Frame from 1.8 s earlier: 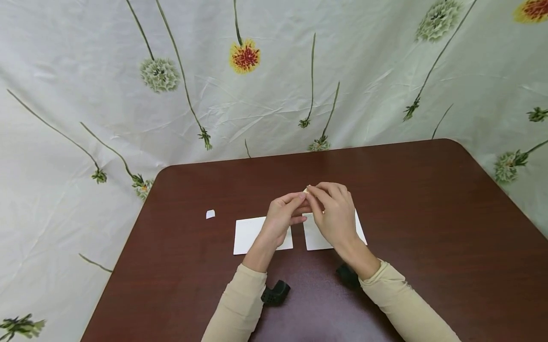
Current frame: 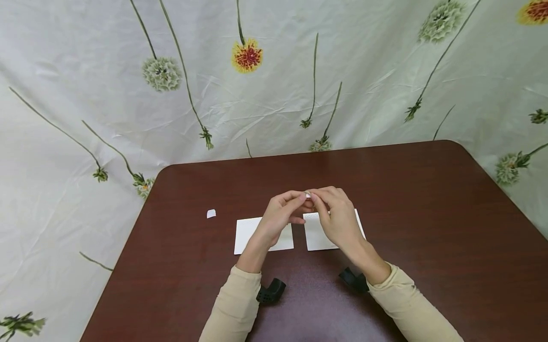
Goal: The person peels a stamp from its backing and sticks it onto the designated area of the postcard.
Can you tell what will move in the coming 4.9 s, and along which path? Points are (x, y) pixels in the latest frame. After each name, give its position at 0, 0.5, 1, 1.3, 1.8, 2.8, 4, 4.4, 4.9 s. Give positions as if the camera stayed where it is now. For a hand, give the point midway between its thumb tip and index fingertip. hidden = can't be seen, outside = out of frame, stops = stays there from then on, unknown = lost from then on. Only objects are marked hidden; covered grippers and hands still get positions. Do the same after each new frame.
small white backing paper: (308, 197) (308, 198) (309, 198) (309, 198) (308, 198) (303, 198) (246, 197) (229, 205) (226, 209)
left hand: (298, 198) (297, 199) (297, 198) (297, 197) (295, 196) (289, 195) (233, 194) (215, 202) (209, 205)

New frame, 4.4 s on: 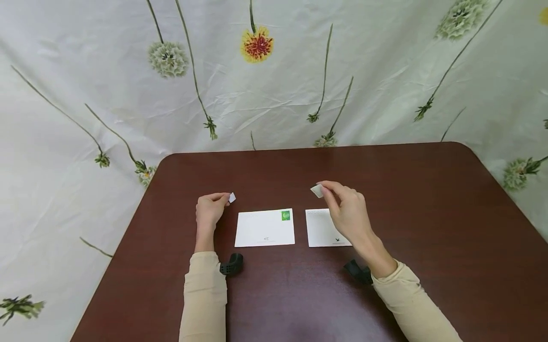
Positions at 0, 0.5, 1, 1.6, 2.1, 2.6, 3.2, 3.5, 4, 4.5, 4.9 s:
yellow postage stamp: (318, 191) (317, 192) (318, 191) (311, 192) (309, 187) (317, 195) (319, 201) (322, 196) (347, 198) (355, 209) (356, 213)
left hand: (218, 195) (212, 197) (263, 185) (302, 199) (300, 194) (305, 201) (306, 203) (308, 198) (315, 227) (314, 243) (316, 249)
right hand: (309, 188) (310, 188) (310, 188) (303, 193) (303, 189) (310, 188) (309, 200) (315, 195) (337, 196) (345, 207) (344, 210)

